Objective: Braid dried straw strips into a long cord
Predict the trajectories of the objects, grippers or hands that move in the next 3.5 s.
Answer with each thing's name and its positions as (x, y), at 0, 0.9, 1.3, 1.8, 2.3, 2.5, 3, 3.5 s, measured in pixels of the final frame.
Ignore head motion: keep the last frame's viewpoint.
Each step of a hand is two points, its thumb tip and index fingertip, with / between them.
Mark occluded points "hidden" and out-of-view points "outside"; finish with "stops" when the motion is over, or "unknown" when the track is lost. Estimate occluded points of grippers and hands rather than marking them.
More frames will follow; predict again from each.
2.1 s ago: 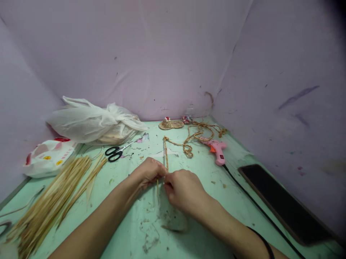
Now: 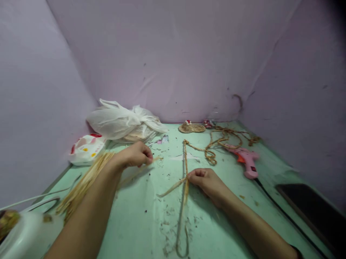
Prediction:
dried straw strip: (137, 173) (159, 210) (188, 223) (222, 213) (220, 223) (223, 218) (221, 230) hidden
left hand: (150, 164)/(151, 165) (182, 182)/(182, 184) (188, 184)/(182, 182) (192, 182)/(191, 184) (187, 180)/(186, 180) (188, 179)/(187, 180) (189, 182)/(186, 182) (187, 182)/(187, 182)
right hand: (189, 180)/(189, 181) (189, 180)/(188, 182) (189, 179)/(188, 180) (191, 179)/(191, 181) (190, 177)/(191, 180) (190, 178)/(192, 182) (194, 182)/(195, 186) (193, 193)/(187, 191)

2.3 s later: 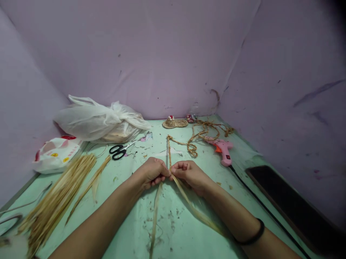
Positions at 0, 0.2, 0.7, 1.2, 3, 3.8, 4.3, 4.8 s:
dried straw strip: (197, 212) (201, 206) (199, 217) hidden (197, 226) (201, 217) (213, 226) hidden
right hand: (171, 172)/(172, 175) (171, 172)/(173, 176) (176, 176)/(177, 180) (174, 187)/(169, 186) (169, 174)/(171, 177) (168, 172)/(168, 177) (173, 172)/(171, 177) (175, 184)/(174, 189)

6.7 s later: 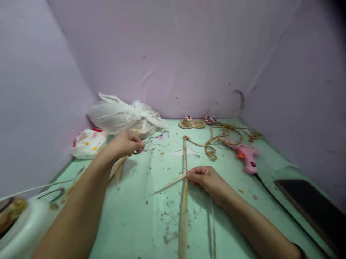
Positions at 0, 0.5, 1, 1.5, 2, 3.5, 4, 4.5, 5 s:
wide dried straw strip: hidden hidden hidden (102, 174) (117, 166) (158, 196) (163, 204) (163, 211) (197, 216)
thin dried straw strip: (117, 169) (117, 169) (113, 173) (117, 177) (124, 170) stops
left hand: (144, 149)/(142, 151) (119, 156)/(117, 154) (126, 158)/(124, 159) (119, 166)/(118, 165) (120, 157)/(118, 159) (175, 174)/(176, 177) (185, 177)/(180, 184) (184, 178)/(184, 180) (192, 177)/(188, 176)

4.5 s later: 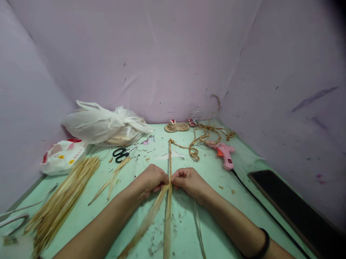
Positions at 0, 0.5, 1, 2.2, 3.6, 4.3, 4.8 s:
dried straw strip: (168, 222) (163, 223) (161, 224) (171, 227) (153, 228) (178, 229) (188, 226)
wide dried straw strip: (146, 222) (180, 221) (192, 221) (205, 213) (159, 224) (156, 235) (167, 228)
left hand: (168, 183)/(167, 185) (175, 181)/(171, 181) (173, 183)/(168, 184) (171, 185)/(171, 187) (163, 186)/(165, 191) (174, 187)/(172, 191) (175, 187)/(175, 189)
right hand: (173, 182)/(171, 184) (172, 179)/(174, 181) (173, 179)/(175, 180) (178, 182)/(179, 186) (174, 185)/(174, 188) (170, 182)/(172, 185) (170, 182)/(173, 185)

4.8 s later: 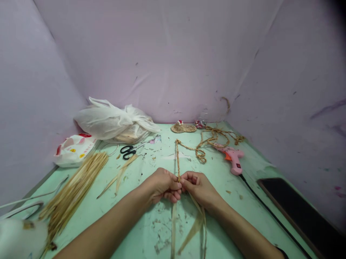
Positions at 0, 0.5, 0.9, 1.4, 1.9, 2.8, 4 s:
dried straw strip: (195, 227) (196, 223) (211, 224) hidden hidden hidden hidden
wide dried straw strip: (174, 227) (171, 226) (175, 226) (180, 231) (169, 225) hidden hidden
left hand: (182, 187)/(182, 189) (183, 183)/(178, 187) (182, 184)/(179, 186) (184, 187)/(182, 190) (180, 187)/(177, 187) (185, 211)/(186, 207) (176, 193)/(175, 195)
right hand: (177, 182)/(180, 185) (178, 183)/(181, 186) (183, 184)/(186, 187) (187, 201)/(183, 205) (186, 174)/(185, 174) (175, 183)/(179, 188) (183, 196)/(182, 202)

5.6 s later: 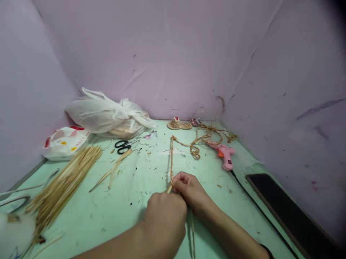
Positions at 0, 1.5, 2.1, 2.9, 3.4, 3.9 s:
left hand: (179, 211)/(179, 212) (170, 189)/(171, 191) (169, 190)/(169, 195) (181, 209)/(184, 208) (175, 185)/(174, 182) (167, 191)/(166, 192)
right hand: (173, 183)/(175, 185) (172, 199)/(171, 206) (170, 183)/(173, 189) (167, 183)/(171, 187) (168, 186)/(169, 189) (178, 189)/(176, 195)

